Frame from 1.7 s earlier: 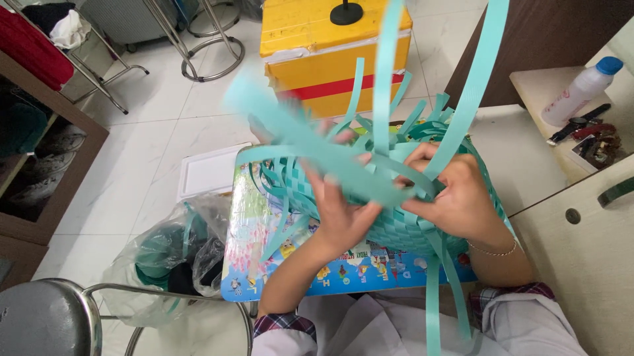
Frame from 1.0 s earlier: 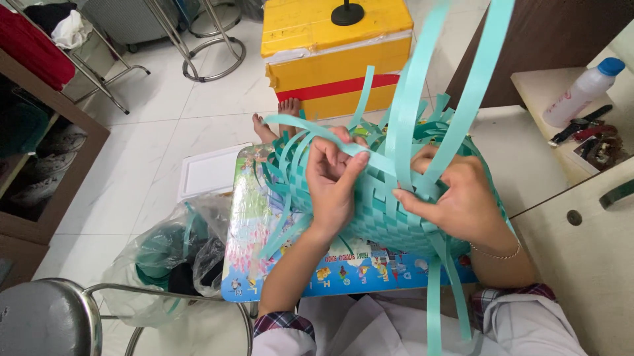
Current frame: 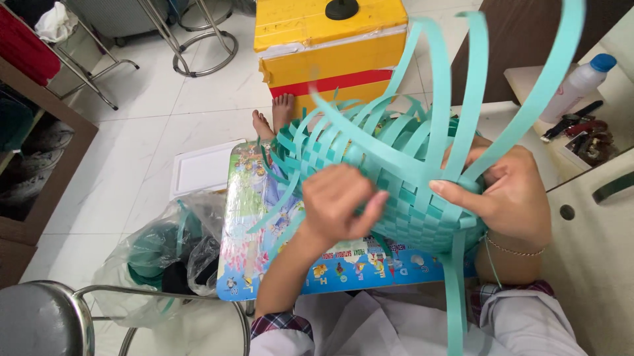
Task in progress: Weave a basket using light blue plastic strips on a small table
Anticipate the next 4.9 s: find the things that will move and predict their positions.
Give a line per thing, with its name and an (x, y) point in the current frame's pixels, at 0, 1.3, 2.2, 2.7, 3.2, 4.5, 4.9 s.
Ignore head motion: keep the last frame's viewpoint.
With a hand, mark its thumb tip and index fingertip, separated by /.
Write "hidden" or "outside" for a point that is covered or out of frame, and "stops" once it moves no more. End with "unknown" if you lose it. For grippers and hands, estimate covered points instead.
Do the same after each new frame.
light blue woven plastic-strip basket: (384, 180) (364, 162) (323, 130) (329, 121) (332, 119) (333, 117) (328, 115)
left hand: (381, 184)/(365, 196) (380, 200)/(374, 185) (351, 170)/(350, 161) (348, 167)/(345, 166) (361, 171)/(355, 171) (361, 182)/(352, 187) (345, 170)/(349, 167)
right hand: (430, 184)/(437, 178) (406, 89)/(417, 74) (371, 160)/(385, 162) (377, 171)/(387, 168) (381, 166)/(390, 163) (372, 147)/(383, 144) (367, 151)/(381, 148)

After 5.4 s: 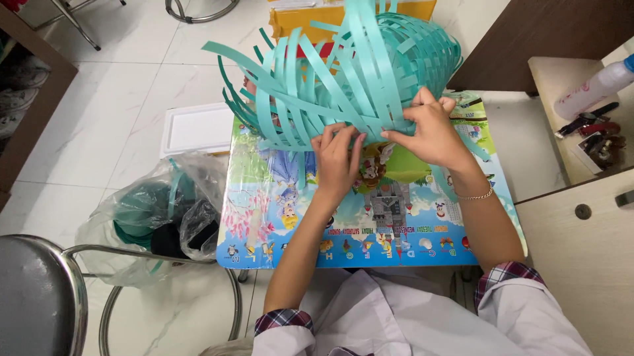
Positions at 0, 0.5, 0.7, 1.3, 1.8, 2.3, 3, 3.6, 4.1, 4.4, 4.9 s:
light blue woven plastic-strip basket: (357, 84) (357, 85) (358, 86) (362, 82) (362, 84) (369, 80) (377, 76) (392, 72) (383, 74) stops
left hand: (364, 134)/(360, 136) (360, 133)/(358, 135) (361, 132)/(360, 133) (360, 130)/(326, 109) (353, 118)/(359, 97) (352, 100)/(365, 97) (358, 74)/(357, 89) (312, 100)/(304, 93) (348, 123)/(359, 91) (374, 106)/(366, 106) (377, 99)/(365, 99)
right hand: (388, 137)/(409, 133) (387, 135)/(404, 129) (388, 135)/(400, 130) (387, 135)/(408, 129) (386, 139)/(411, 135) (387, 137)/(414, 131) (398, 118)/(400, 105) (399, 115)/(400, 94) (401, 117)/(401, 98) (404, 121)/(404, 99) (405, 115)/(409, 101)

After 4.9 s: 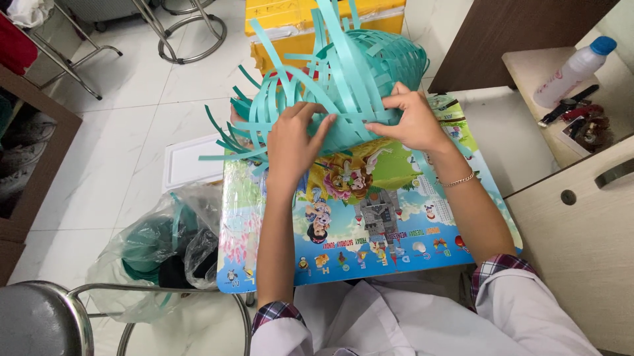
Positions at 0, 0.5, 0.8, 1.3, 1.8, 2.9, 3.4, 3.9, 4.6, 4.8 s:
left hand: (336, 117)/(327, 119) (346, 120)/(340, 122) (348, 120)/(345, 127) (352, 120)/(348, 124) (361, 120)/(357, 114) (369, 126)/(363, 126) (365, 123)/(358, 118) (365, 125)/(361, 122) (341, 122)/(335, 134) (351, 131)/(351, 132)
right hand: (372, 127)/(374, 114) (374, 136)/(375, 109) (366, 134)/(368, 111) (357, 136)/(357, 109) (363, 115)/(366, 99) (367, 121)/(372, 102) (389, 106)/(392, 90) (372, 135)/(383, 95) (369, 109)/(387, 85) (373, 102)/(391, 78)

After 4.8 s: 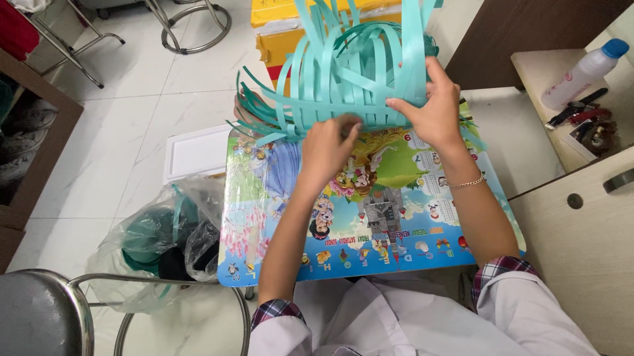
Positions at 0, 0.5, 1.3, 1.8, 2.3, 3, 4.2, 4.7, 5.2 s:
light blue woven plastic-strip basket: (352, 84) (358, 82) (364, 81) (365, 81) (368, 81) (364, 89) stops
left hand: (359, 125)/(359, 127) (371, 112)/(359, 99) (375, 112)/(368, 111) (378, 115)/(370, 108) (368, 132)/(390, 128) (375, 110)/(363, 97) (370, 109)/(356, 113) (370, 109)/(352, 100) (372, 110)/(354, 98)
right hand: (383, 96)/(403, 72) (390, 93)/(406, 66) (400, 94)/(415, 64) (403, 85)/(424, 58) (409, 88)/(428, 64) (397, 101)/(406, 73) (452, 57)/(434, 48) (467, 55)/(460, 52) (428, 86)/(425, 67)

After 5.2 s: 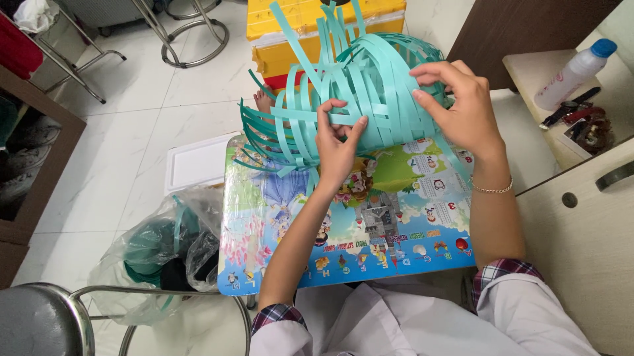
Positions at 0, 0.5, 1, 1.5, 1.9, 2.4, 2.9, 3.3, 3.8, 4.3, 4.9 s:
light blue woven plastic-strip basket: (359, 99) (356, 100) (357, 104) (356, 104) (353, 107) (355, 107) (356, 105) (357, 105) (356, 110) (331, 164) (312, 179)
left hand: (363, 118)/(345, 108) (360, 118)/(342, 107) (388, 130)/(349, 104) (374, 124)/(331, 94) (360, 118)/(325, 96) (378, 128)/(375, 109) (364, 121)/(364, 118) (370, 120)/(370, 121) (365, 120)/(362, 120) (330, 158)/(311, 178) (326, 318)/(328, 309)
right hand: (415, 93)/(411, 75) (397, 115)/(399, 62) (391, 121)/(392, 68) (396, 124)/(395, 104) (395, 127)/(394, 108) (394, 121)/(396, 106) (402, 111)/(405, 113) (404, 104)/(411, 112) (389, 112)/(395, 93) (372, 174)/(377, 152) (336, 164)/(362, 158)

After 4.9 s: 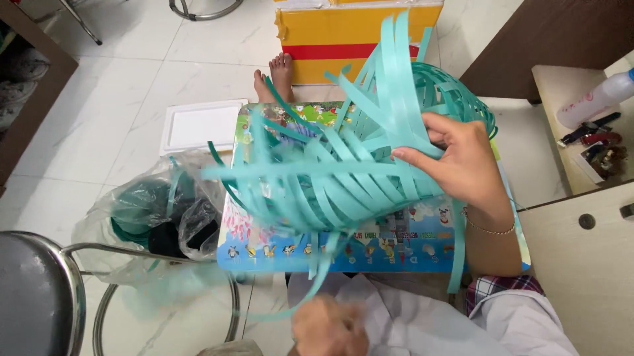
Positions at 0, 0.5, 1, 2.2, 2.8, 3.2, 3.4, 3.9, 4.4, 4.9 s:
light blue woven plastic-strip basket: (365, 163) (370, 147) (412, 123) (388, 123) (397, 132) (409, 122) (408, 139) (402, 142) (403, 139) (389, 142)
left hand: (364, 314)/(362, 304) (392, 204)/(380, 185) (429, 167)/(430, 128) (371, 131)/(371, 95) (369, 129)/(375, 112) (357, 139)/(361, 128) (350, 132)/(361, 125) (352, 147)/(376, 140) (351, 157)/(377, 150) (341, 157)/(352, 152)
right hand: (393, 151)/(424, 150) (414, 155)/(418, 130) (477, 150)/(477, 125) (422, 112)/(416, 109) (449, 110)/(441, 113) (527, 88)/(513, 96) (505, 110)/(491, 114) (473, 185)/(477, 165) (442, 218)/(453, 190) (419, 201)/(442, 192)

